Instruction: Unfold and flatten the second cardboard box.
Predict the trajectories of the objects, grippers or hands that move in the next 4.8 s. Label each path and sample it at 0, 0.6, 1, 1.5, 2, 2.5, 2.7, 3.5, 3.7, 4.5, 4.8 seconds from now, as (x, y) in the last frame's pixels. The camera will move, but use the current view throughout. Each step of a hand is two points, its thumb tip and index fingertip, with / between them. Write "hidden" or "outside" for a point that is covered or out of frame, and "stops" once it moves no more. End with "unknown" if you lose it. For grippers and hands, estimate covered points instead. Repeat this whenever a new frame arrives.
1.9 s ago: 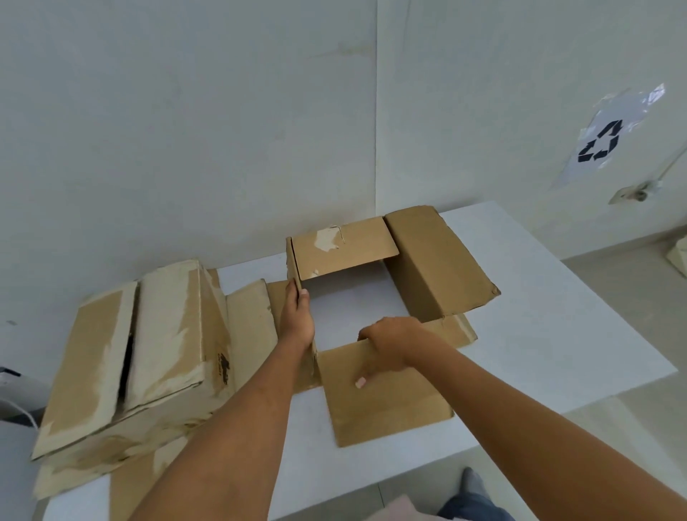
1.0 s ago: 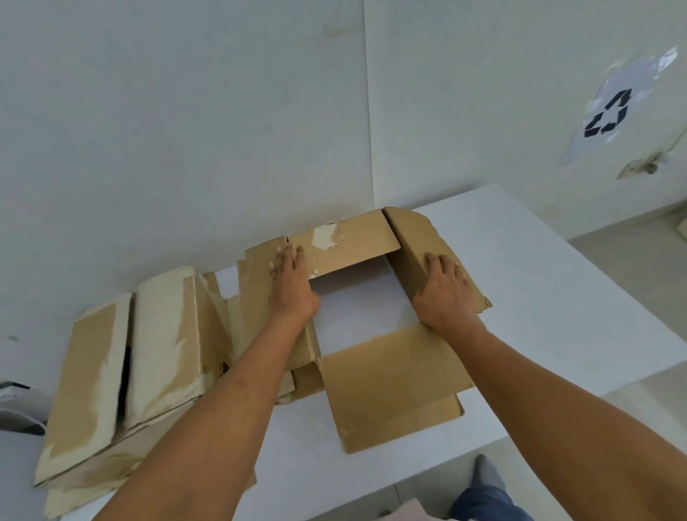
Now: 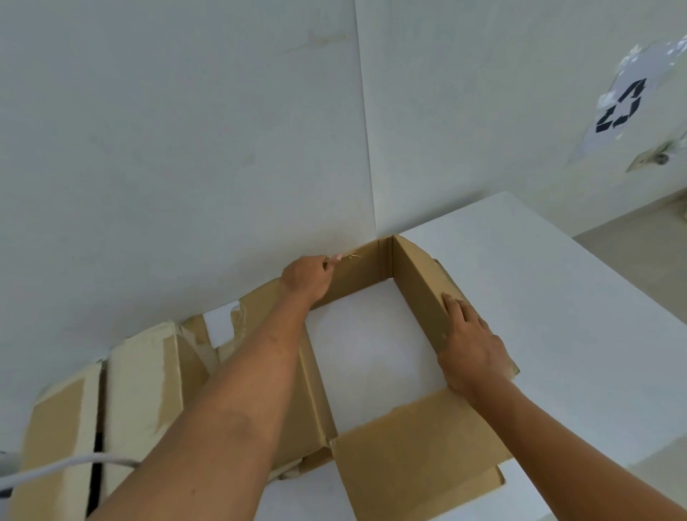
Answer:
brown cardboard box with white shipping labels: (370, 365) (370, 368) (365, 363) (381, 360) (478, 307) (498, 308) (491, 312) (464, 298) (453, 299) (449, 342) (453, 344)
left hand: (337, 254)/(323, 276) (409, 279)/(378, 277) (437, 311)/(417, 298) (441, 300)/(429, 290) (488, 226)/(469, 223) (462, 223)/(437, 229) (440, 226)/(397, 224) (448, 272)/(423, 237) (427, 280)/(413, 244) (393, 338)/(387, 360) (378, 326)/(369, 354)
right hand: (456, 346)/(453, 291) (441, 326)/(447, 299) (480, 327)/(487, 324) (474, 330)/(483, 332) (572, 241)/(571, 243) (555, 235)/(542, 219) (510, 245)/(500, 223) (455, 257)/(446, 216) (448, 261)/(441, 219) (481, 300)/(501, 275) (483, 320)/(491, 300)

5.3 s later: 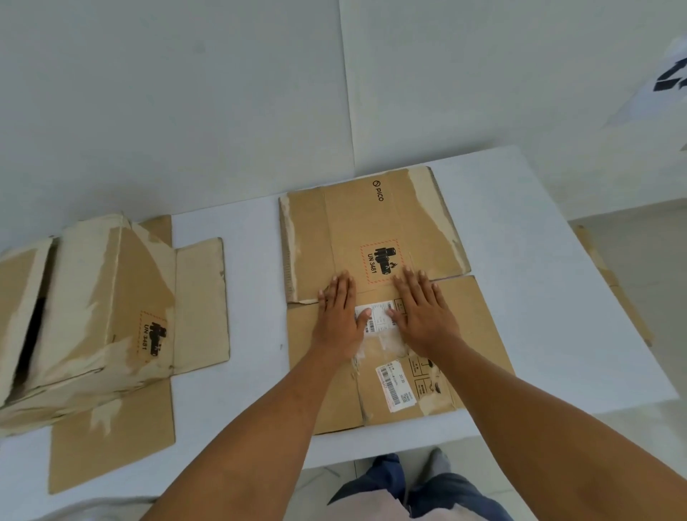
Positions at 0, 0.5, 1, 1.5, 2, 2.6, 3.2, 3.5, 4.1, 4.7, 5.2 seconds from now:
left hand: (368, 310)/(348, 277) (366, 309)/(347, 280) (376, 330)/(352, 298) (361, 294)/(335, 266) (355, 259)/(330, 236) (353, 243)/(331, 220) (351, 236)/(327, 211) (348, 239)/(327, 220) (353, 279)/(331, 257) (366, 337)/(338, 312) (373, 342)/(339, 313)
right hand: (392, 307)/(402, 273) (393, 308)/(404, 276) (388, 343)/(400, 305) (392, 302)/(404, 267) (378, 268)/(394, 236) (362, 244)/(382, 212) (364, 238)/(379, 205) (363, 247)/(375, 213) (367, 281)/(380, 248) (391, 353)/(404, 310) (397, 367)/(408, 320)

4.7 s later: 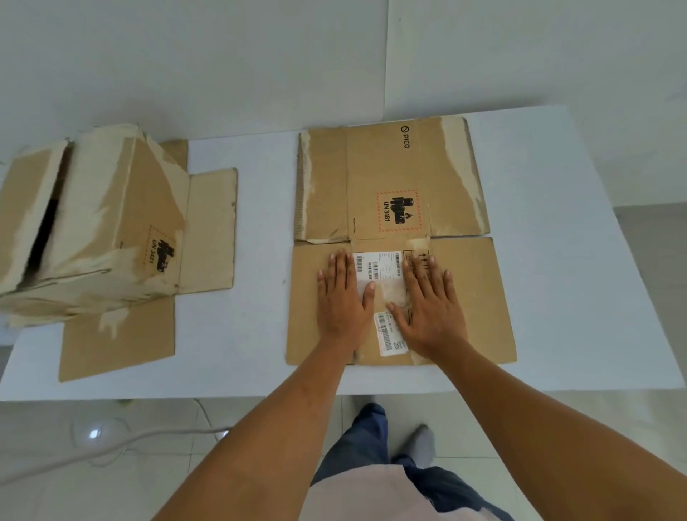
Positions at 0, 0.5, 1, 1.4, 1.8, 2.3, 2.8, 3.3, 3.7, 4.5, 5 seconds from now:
brown cardboard box with white shipping labels: (394, 240) (394, 244) (393, 241) (393, 242) (393, 242) (394, 253) (398, 275) (491, 317) outside outside outside
left hand: (369, 284)/(345, 256) (376, 290)/(346, 257) (363, 247)/(346, 219) (359, 225)/(337, 199) (337, 221)/(297, 210) (332, 223)/(289, 237) (326, 235)/(301, 257) (402, 258)/(367, 274) (586, 306)/(518, 313) outside outside
right hand: (392, 302)/(413, 263) (396, 316)/(415, 273) (407, 262)/(418, 232) (408, 228)/(427, 195) (438, 228)/(480, 219) (448, 223)/(493, 237) (472, 228)/(495, 260) (602, 266)/(616, 303) outside outside outside

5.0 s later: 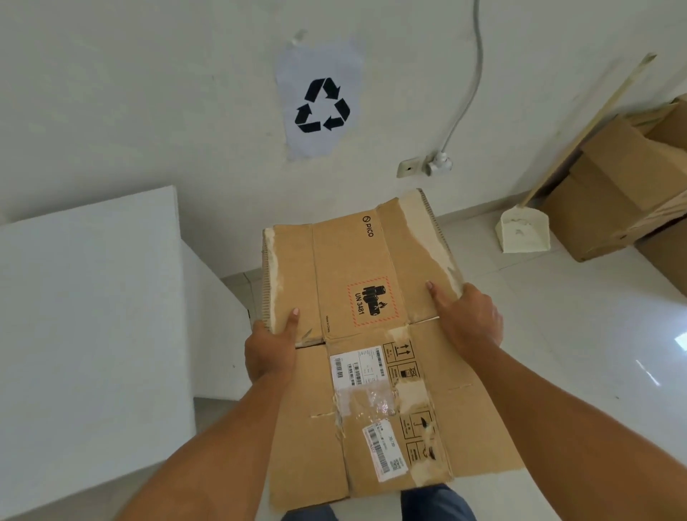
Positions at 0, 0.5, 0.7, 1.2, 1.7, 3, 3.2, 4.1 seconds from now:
brown cardboard box with white shipping labels: (376, 342) (401, 305) (394, 295) (385, 285) (373, 298) (361, 308) stops
left hand: (296, 308)/(275, 328) (330, 302)/(315, 323) (331, 296)/(317, 312) (339, 289)/(329, 300) (338, 300)/(328, 308) (325, 305)/(312, 304) (324, 306)/(314, 304) (344, 309)/(331, 300)
right hand: (432, 279)/(457, 301) (428, 249)/(449, 263) (418, 245)/(437, 258) (407, 251)/(422, 260) (394, 272)/(406, 279) (381, 295)/(394, 286) (379, 298)/(384, 287) (364, 309)/(369, 292)

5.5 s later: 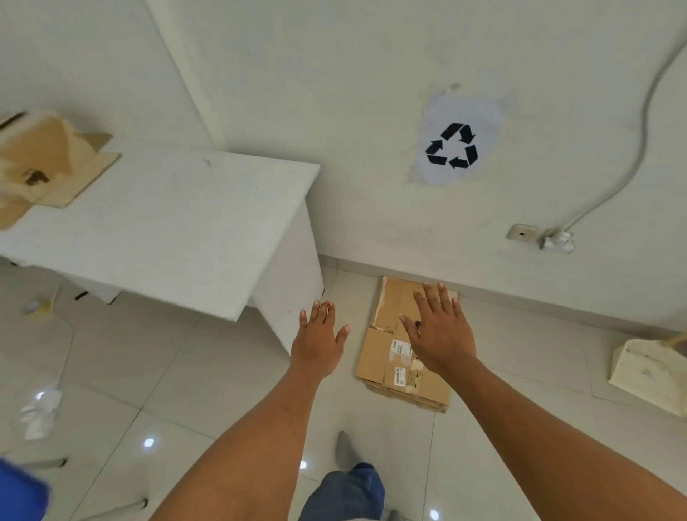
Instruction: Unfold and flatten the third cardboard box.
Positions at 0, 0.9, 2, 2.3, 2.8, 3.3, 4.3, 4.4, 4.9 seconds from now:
left hand: (344, 324)/(329, 301) (55, 315)/(42, 296) outside outside outside outside outside outside outside
right hand: (405, 313)/(419, 289) (98, 288)/(130, 262) outside outside outside outside/(3, 129) outside outside outside/(20, 125)

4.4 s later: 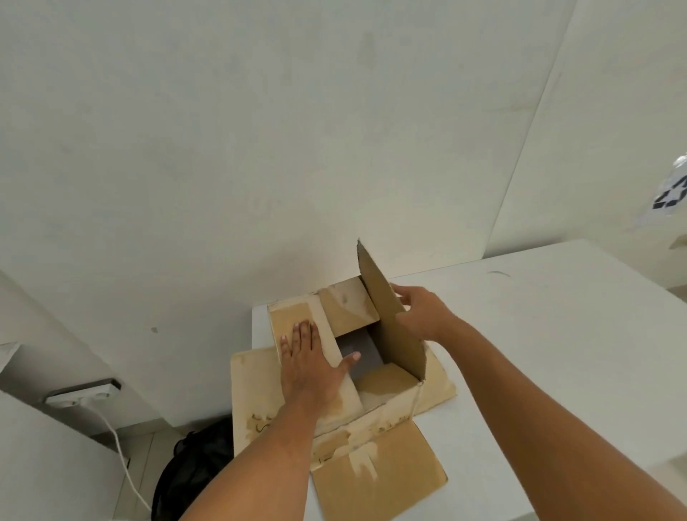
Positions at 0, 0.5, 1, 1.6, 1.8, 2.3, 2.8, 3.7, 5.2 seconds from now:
worn cardboard box with peeled pale flaps: (346, 360) (349, 360) (334, 379) (337, 375) (340, 373) (343, 370) (345, 371) (343, 382) (337, 380)
left hand: (354, 350)/(306, 319) (347, 353)/(307, 318) (262, 338)/(273, 315) (276, 358)/(264, 353) (278, 356)/(274, 350) (277, 356)/(277, 349) (280, 355)/(283, 350) (278, 356)/(274, 348) (289, 295)/(283, 290)
right hand: (394, 315)/(384, 287) (379, 347)/(410, 305) (404, 362)/(403, 320) (405, 362)/(402, 323) (386, 352)/(386, 318) (325, 394)/(342, 386) (328, 363)/(335, 345) (341, 454)/(347, 416) (403, 367)/(407, 329)

